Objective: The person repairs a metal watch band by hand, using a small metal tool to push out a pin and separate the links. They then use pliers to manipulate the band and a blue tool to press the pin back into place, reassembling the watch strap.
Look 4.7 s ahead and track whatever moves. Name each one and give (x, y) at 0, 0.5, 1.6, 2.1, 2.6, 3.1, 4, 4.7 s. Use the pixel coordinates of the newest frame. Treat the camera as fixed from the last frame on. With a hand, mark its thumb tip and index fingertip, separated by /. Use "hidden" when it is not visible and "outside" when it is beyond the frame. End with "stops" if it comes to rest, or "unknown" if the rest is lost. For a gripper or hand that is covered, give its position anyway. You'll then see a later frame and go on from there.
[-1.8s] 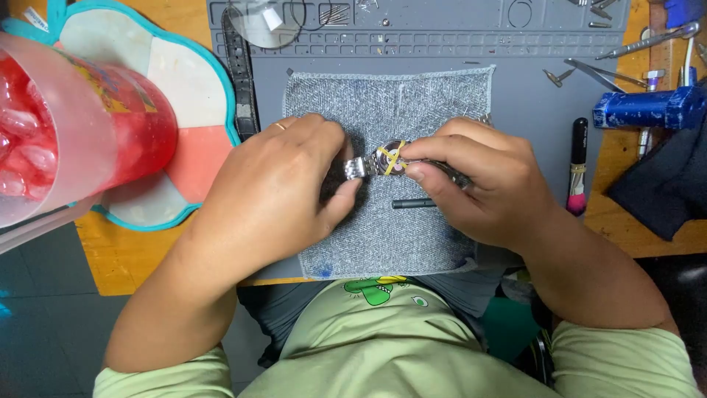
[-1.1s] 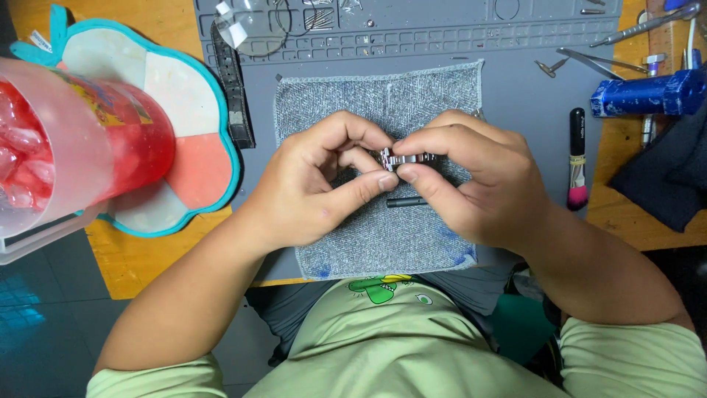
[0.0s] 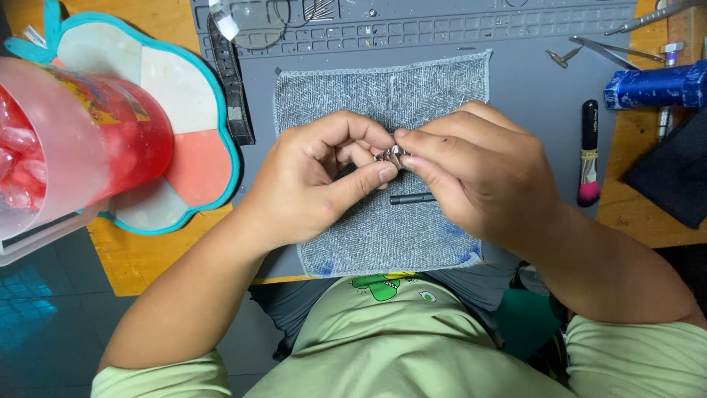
metal wristwatch with link band: (392, 157) (392, 165) (406, 142) (421, 160) (471, 374) (369, 149) (379, 161) (392, 172)
small metal band link: hidden hidden hidden (565, 61) (583, 48) (483, 90) (404, 124) (418, 139)
left hand: (392, 172)/(390, 150) (383, 174)/(385, 155) (384, 159)/(388, 141) (362, 171)/(369, 147) (453, 372)/(470, 342) (375, 90)/(385, 71) (386, 131)/(395, 112) (397, 151)/(411, 133)
right hand: (404, 155)/(401, 140) (399, 168)/(399, 151) (411, 159)/(424, 146) (536, 76)/(557, 57) (552, 61)/(580, 46) (466, 102)/(480, 88) (399, 140)/(412, 125) (406, 150)/(438, 138)

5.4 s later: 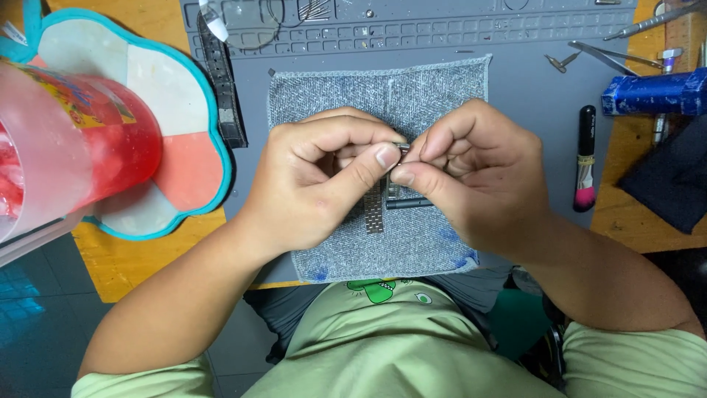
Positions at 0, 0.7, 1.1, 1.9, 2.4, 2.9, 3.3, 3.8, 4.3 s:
metal wristwatch with link band: (387, 186) (377, 187) (381, 178) (400, 191) (401, 187) (413, 176) (398, 178) (399, 187) (392, 187)
left hand: (393, 152)/(400, 147) (366, 142)/(385, 159) (348, 124)/(366, 138) (394, 192)/(404, 187) (391, 205)/(390, 164) (407, 198)/(406, 177) (407, 191)/(400, 159) (411, 200)/(414, 184) (401, 193)/(397, 183)
right hand: (398, 174)/(428, 159) (404, 185)/(440, 155) (414, 189)/(449, 154) (414, 202)/(414, 191) (420, 177)/(425, 172) (422, 165)/(425, 160) (425, 166)/(428, 165) (442, 189)/(420, 193) (545, 64)/(530, 54)

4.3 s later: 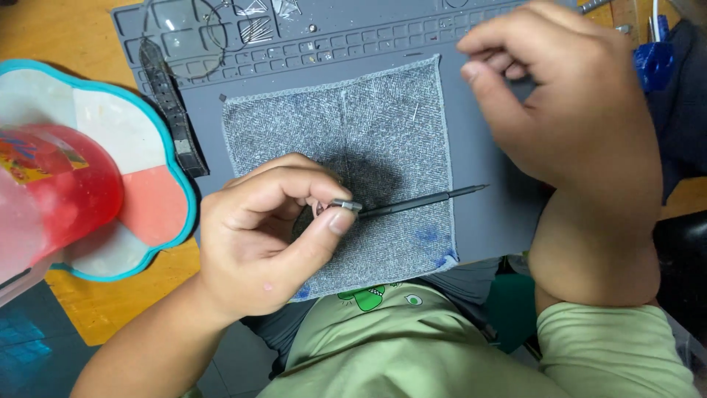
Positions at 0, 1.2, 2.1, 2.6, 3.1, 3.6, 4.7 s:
metal wristwatch with link band: (337, 208) (317, 202) (347, 209) (354, 207) (356, 214) stops
thin metal link pin: (416, 112) (416, 112) (369, 203) (376, 205) (380, 213) (380, 217) (386, 213)
left hand: (347, 213)/(342, 204) (294, 178)/(305, 172) (341, 206)/(346, 198) (350, 210)/(352, 202) (352, 220)/(355, 208) (354, 226)/(357, 210) (356, 226)/(359, 209)
right hand: (482, 63)/(466, 55) (431, 117)/(430, 117) (375, 210)/(391, 206) (383, 216)/(392, 217) (386, 224)/(397, 226) (388, 228)/(402, 222) (394, 226)/(396, 214)

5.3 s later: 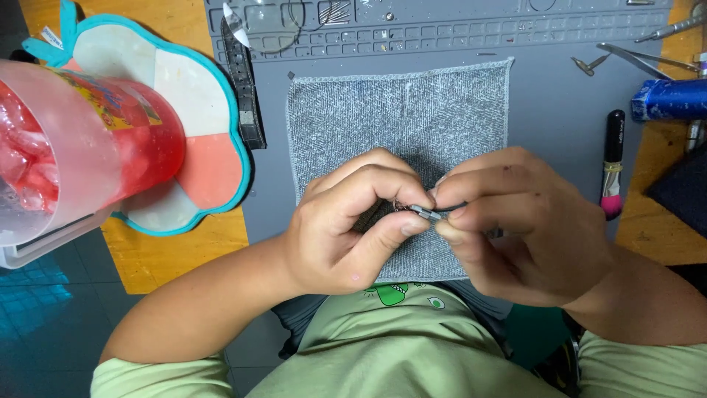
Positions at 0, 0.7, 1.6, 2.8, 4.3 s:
metal wristwatch with link band: (421, 211) (425, 218) (424, 207) (421, 203) (423, 229)
thin metal link pin: (440, 218) (443, 224) (443, 210) (439, 203) hidden
left hand: (417, 214)/(424, 202) (425, 227)/(429, 207) (421, 215)/(425, 202) (417, 206)/(432, 189) (411, 219)/(438, 183)
right hand: (455, 228)/(463, 218) (455, 233)/(465, 227) (457, 222)/(466, 206) (455, 211)/(456, 198) (458, 212)/(462, 199)

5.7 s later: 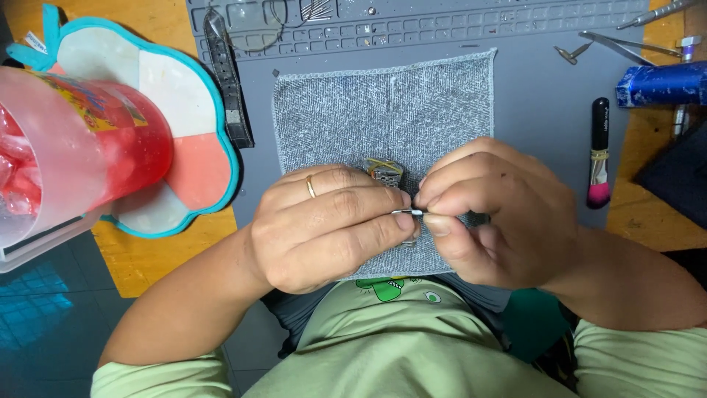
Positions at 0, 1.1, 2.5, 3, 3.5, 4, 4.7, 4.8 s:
metal wristwatch with link band: (392, 186) (389, 186) (409, 207) (412, 197) (406, 194) (396, 197) stops
thin metal link pin: (422, 212) (419, 208) (421, 200) (419, 188) (417, 177) (418, 180) stops
left hand: (389, 237)/(409, 224) (403, 231)/(397, 224) (401, 211)/(407, 194) (398, 196)/(396, 192) (400, 187)/(408, 179) (395, 185)/(408, 174) (396, 191)/(410, 187) (395, 188)/(405, 183)
right hand: (439, 214)/(435, 209) (441, 205)/(435, 200) (437, 198)/(435, 195) (431, 184)/(431, 189) (428, 182)/(433, 177) (429, 181)/(436, 178) (432, 182)/(431, 181) (429, 178)/(431, 183)

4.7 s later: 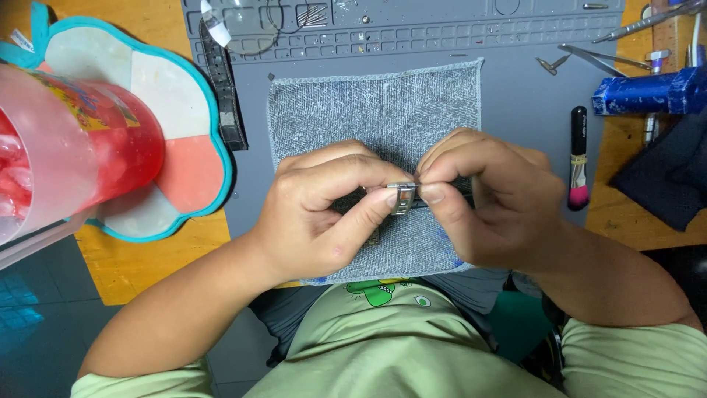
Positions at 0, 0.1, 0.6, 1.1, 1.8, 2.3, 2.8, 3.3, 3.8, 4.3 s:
metal wristwatch with link band: (399, 199) (397, 199) (402, 197) (401, 200) (402, 197) (404, 202) (398, 207) (406, 212) (388, 202) (386, 201)
left hand: (396, 189)/(409, 186) (395, 186)/(404, 182) (396, 189)/(407, 181) (395, 190)/(404, 185) (400, 190)/(405, 181) (400, 192)/(409, 181) (394, 190)/(402, 186) (402, 199)/(410, 191) (386, 185)/(394, 178) (385, 182)/(393, 175)
right hand: (430, 181)/(428, 180) (427, 177)/(428, 182) (430, 179)/(430, 175) (435, 190)/(432, 183) (426, 178)/(428, 175) (429, 186)/(426, 190) (422, 200)/(426, 180) (429, 197)/(432, 203) (457, 158)/(464, 157) (644, 109)/(651, 85)

